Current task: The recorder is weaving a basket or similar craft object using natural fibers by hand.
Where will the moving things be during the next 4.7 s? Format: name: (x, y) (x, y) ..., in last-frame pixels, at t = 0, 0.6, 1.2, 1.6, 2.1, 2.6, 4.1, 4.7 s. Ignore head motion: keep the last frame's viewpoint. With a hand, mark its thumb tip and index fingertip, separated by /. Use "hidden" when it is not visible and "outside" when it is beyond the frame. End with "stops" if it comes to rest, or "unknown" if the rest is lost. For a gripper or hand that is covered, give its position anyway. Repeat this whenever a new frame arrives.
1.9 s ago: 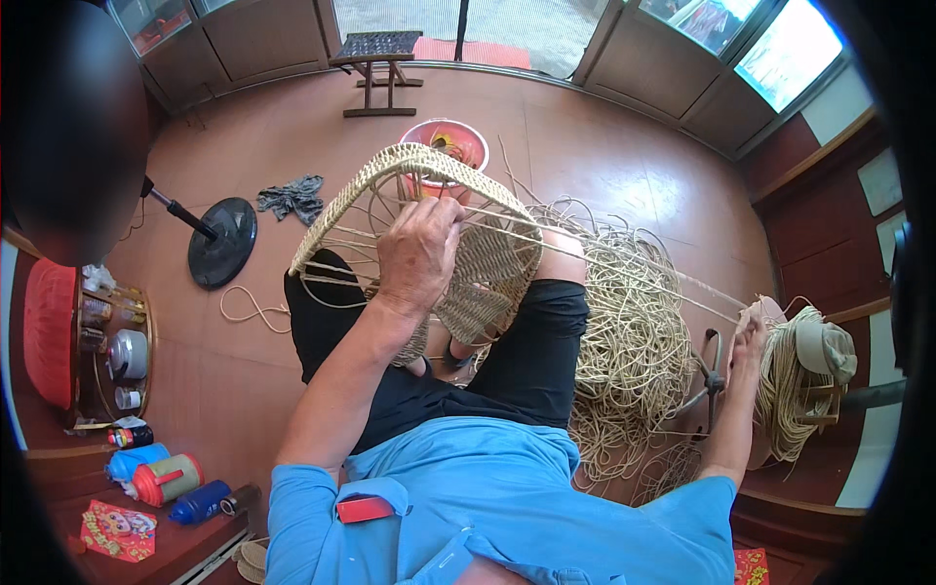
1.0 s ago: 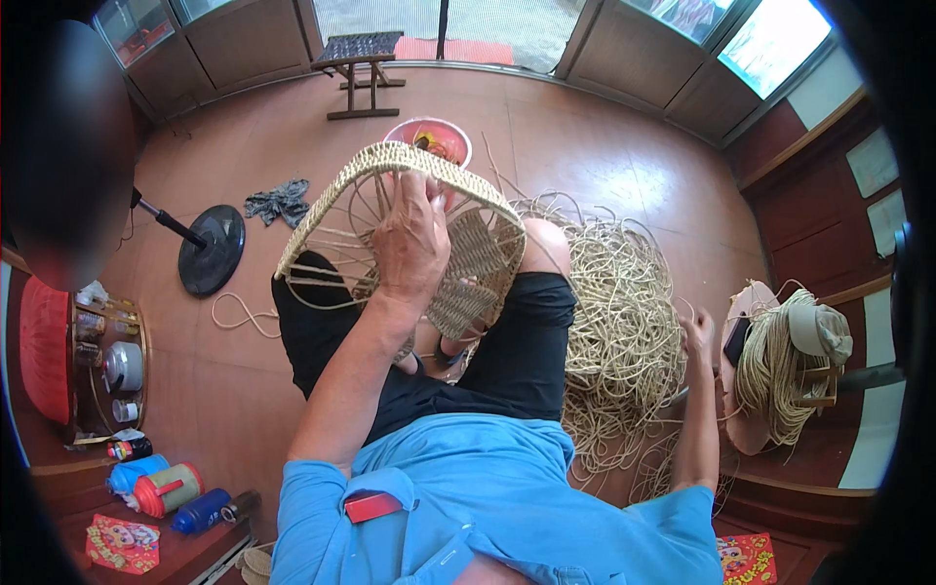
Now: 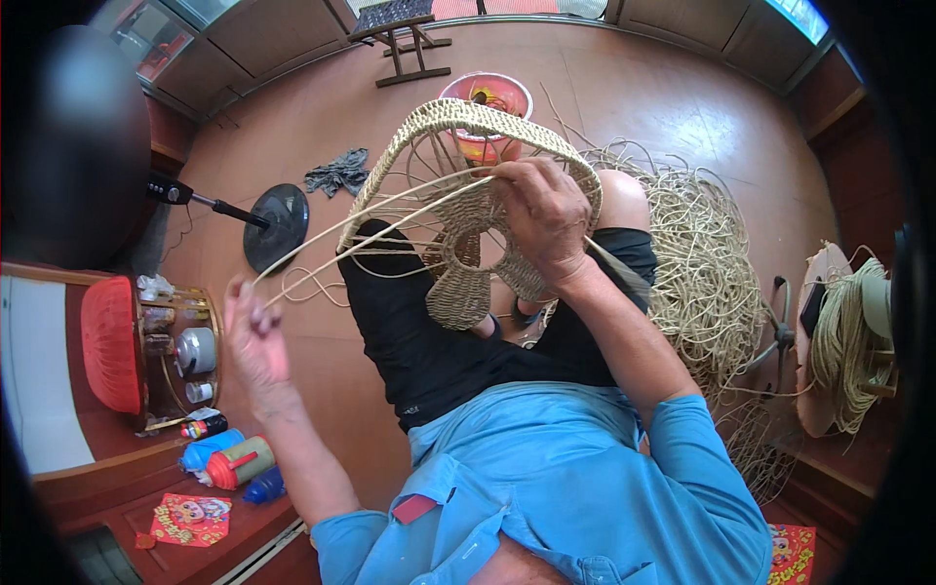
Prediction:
long fiber weaving strand: (366, 227) (363, 298) (520, 256) (530, 277) (516, 241) (469, 226) (374, 203) (314, 248)
left hand: (243, 291)/(240, 277) (196, 452)/(203, 450) (484, 312)/(484, 300) (482, 167)/(478, 152) (463, 178)/(453, 170) (397, 144)/(394, 133) (259, 270)/(242, 259) (195, 346)/(192, 340)
right hand: (497, 184)/(500, 174) (508, 174)/(509, 165) (507, 168)/(513, 162) (504, 173)/(502, 163) (499, 192)/(506, 170) (472, 222)/(457, 179) (431, 192)/(438, 186) (410, 194)/(421, 190)

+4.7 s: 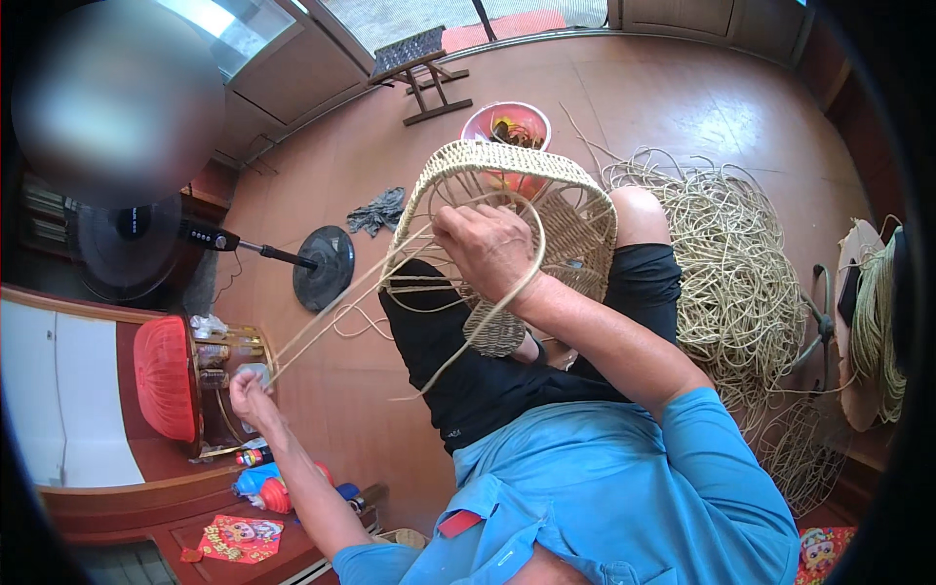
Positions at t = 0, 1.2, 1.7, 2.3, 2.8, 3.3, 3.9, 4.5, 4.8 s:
woven basket with flower-pattern base: (505, 246) (500, 240) (495, 246) (501, 243) (488, 259) (483, 255) (496, 247) stops
long fiber weaving strand: (358, 290) (404, 373) (432, 314) (552, 167) (626, 226) (449, 314) (355, 401) (406, 378) (405, 373)
left hand: (251, 381)/(248, 376) (385, 387)/(378, 377) (415, 300)/(414, 290) (518, 232)/(502, 213) (440, 279)/(432, 279) (333, 349)/(330, 348) (261, 434)/(261, 435) (368, 370)/(366, 368) (388, 352)/(389, 350)
right hand: (438, 236)/(447, 231) (443, 227)/(412, 186) (434, 231)/(416, 186) (603, 139)/(592, 111) (831, 190)/(836, 203) (571, 199)/(572, 187) (434, 231)/(439, 218) (436, 229)/(406, 172) (427, 240)/(417, 175)

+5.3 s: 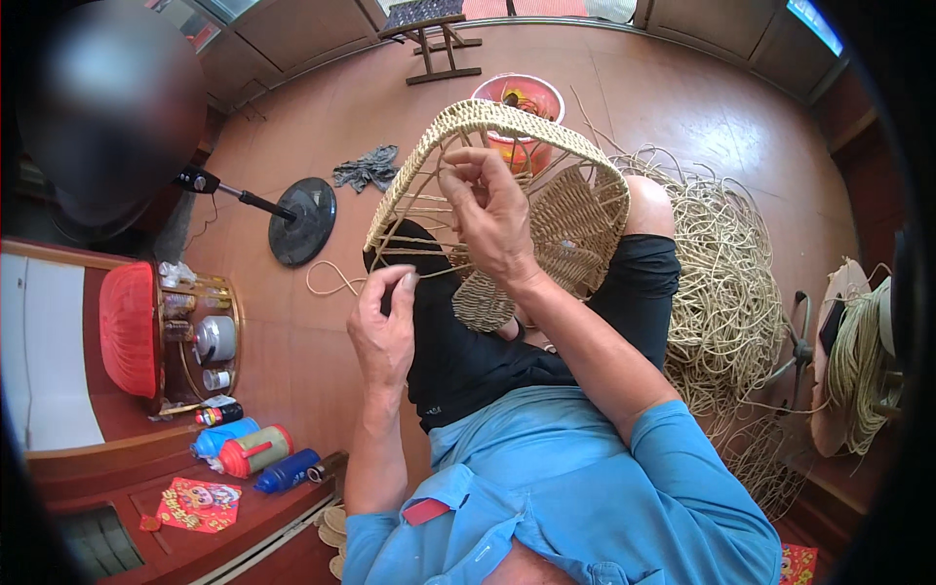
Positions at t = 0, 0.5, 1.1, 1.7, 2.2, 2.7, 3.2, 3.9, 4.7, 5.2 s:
woven basket with flower-pattern base: (505, 215) (496, 220) (497, 219) (507, 217) (504, 217) (508, 219) (516, 213) (531, 209) (527, 214) (508, 216)
long fiber weaving strand: (436, 273) (488, 169) (494, 179) (471, 74) (462, 79) (459, 100) (617, 145) (726, 243) (619, 174) (460, 208)
left hand: (407, 275)/(408, 271) (454, 202)/(454, 183) (459, 201)/(463, 184) (486, 174)/(485, 165) (491, 184)/(492, 169) (492, 183)/(492, 169) (535, 176)/(529, 166) (542, 160)/(534, 141) (533, 158)/(513, 159) (383, 239)/(376, 221)
right hand: (449, 181)/(453, 157) (526, 169)/(526, 163) (527, 157)/(530, 153) (540, 140)/(547, 114) (513, 167)/(503, 92) (524, 170)/(528, 121) (693, 147)/(699, 129) (822, 313)/(824, 326) (708, 194)/(716, 163) (523, 190)/(522, 172)

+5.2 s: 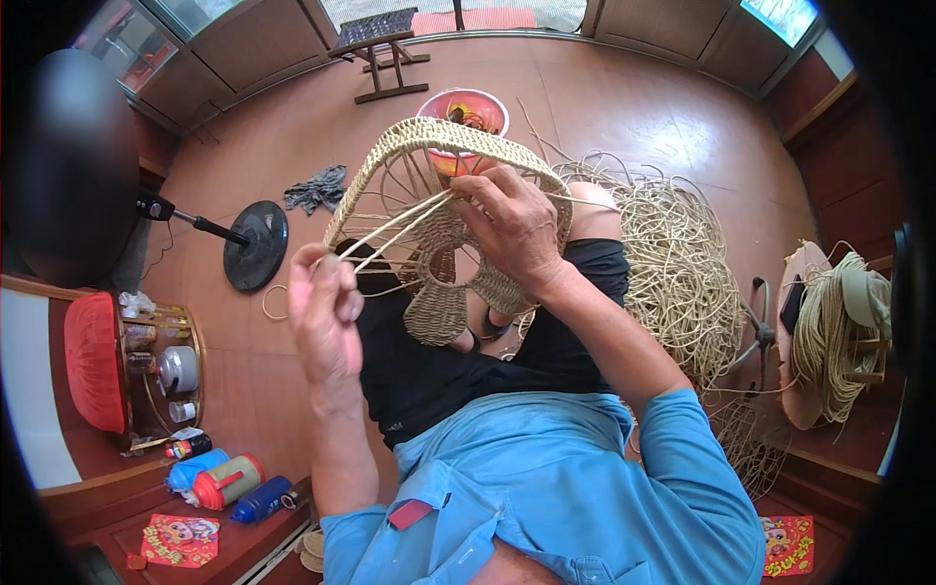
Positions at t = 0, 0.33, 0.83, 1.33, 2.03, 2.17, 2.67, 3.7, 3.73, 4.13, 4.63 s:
long fiber weaving strand: (402, 227) (343, 265) (384, 321) (498, 280) (484, 202) (485, 197) (458, 235) (474, 189) (474, 188) (472, 200) (408, 258)
left hand: (329, 262)/(322, 245) (188, 358)/(198, 365) (240, 419)/(238, 419) (461, 316)/(463, 296) (464, 172)/(457, 160) (465, 175)/(455, 163) (393, 210)/(387, 203) (425, 178)/(405, 161) (433, 178)/(409, 160) (421, 184)/(404, 171) (275, 258)/(265, 239)
right hand: (463, 204)/(461, 187) (476, 189)/(480, 181) (475, 185)/(478, 182) (479, 175)/(484, 171) (478, 184)/(476, 173) (480, 190)/(481, 180) (469, 213)/(463, 180) (444, 237)/(433, 186) (444, 236)/(433, 187) (446, 235)/(437, 187) (408, 214)/(408, 200)

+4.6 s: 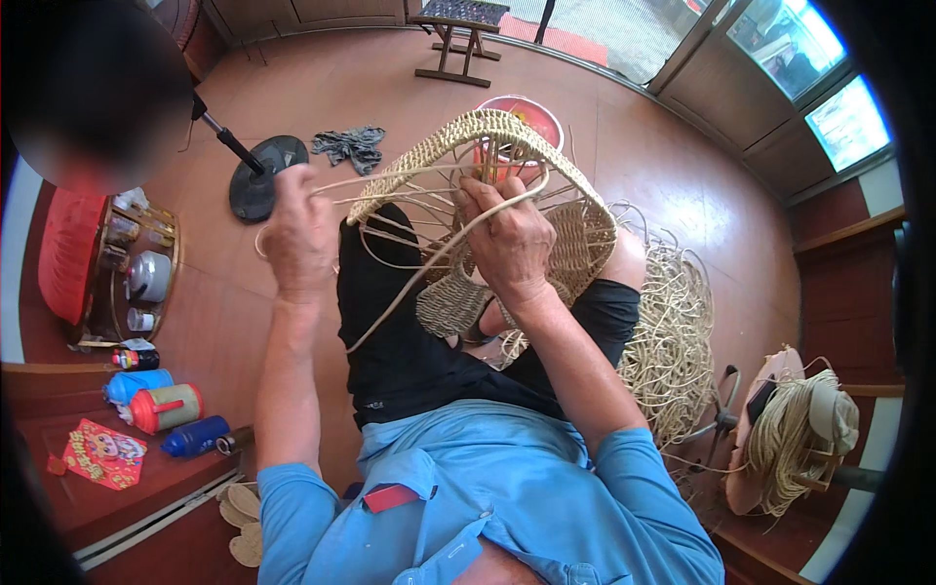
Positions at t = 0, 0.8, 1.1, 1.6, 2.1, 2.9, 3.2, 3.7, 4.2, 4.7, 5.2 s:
woven basket with flower-pattern base: (483, 224) (487, 226) (491, 225) (492, 223) (490, 225) (488, 227) (491, 226) (493, 224) (498, 222) (503, 224) (510, 225)
long fiber weaving strand: (446, 241) (362, 257) (313, 319) (314, 317) (313, 316) (568, 134) (532, 112) (528, 119) (499, 147) (606, 192) (682, 258)
left hand: (308, 194)/(305, 172) (279, 279)/(280, 259) (435, 206)/(436, 180) (445, 204)/(451, 170) (448, 208)/(451, 174) (487, 187)/(491, 179) (494, 181)/(493, 176) (498, 191)/(496, 182) (496, 193)/(496, 182) (529, 197)/(525, 189) (546, 191)/(530, 193)
right hand: (463, 200)/(467, 186) (445, 189)/(459, 199) (451, 189)/(467, 199) (469, 181)/(476, 173) (466, 179)/(476, 182) (593, 165)/(578, 154) (543, 188)/(551, 148) (510, 173)/(522, 122) (525, 185)/(541, 152) (676, 207)/(686, 205) (764, 300)/(765, 306)

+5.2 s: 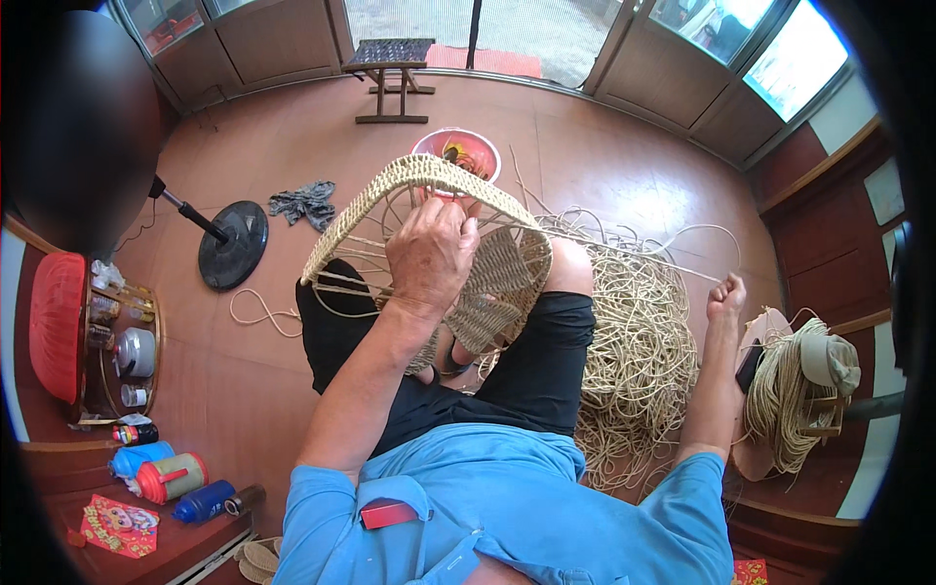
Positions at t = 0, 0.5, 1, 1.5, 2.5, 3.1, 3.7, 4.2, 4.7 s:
woven basket with flower-pattern base: (446, 260) (443, 261) (437, 253) (447, 251) (435, 252) (430, 251) (423, 254) (430, 256) (437, 256)
long fiber weaving strand: (629, 252) (516, 229) (555, 288) (560, 300) (413, 185) (418, 207) (391, 221) (288, 265) (238, 325)
left hand: (474, 221)/(459, 226) (468, 220)/(453, 228) (461, 223)/(451, 229) (441, 224)/(444, 189) (381, 183)/(378, 169) (409, 222)/(392, 170) (382, 239)/(376, 195) (181, 311)/(170, 283) (127, 385)/(122, 392)
right hand: (728, 269)/(730, 275) (551, 251)/(555, 216) (468, 246)/(468, 219) (458, 227)/(454, 218) (435, 268)/(427, 222) (426, 270)/(423, 225) (427, 268)/(422, 230) (387, 245)/(397, 245) (384, 238)/(396, 243)

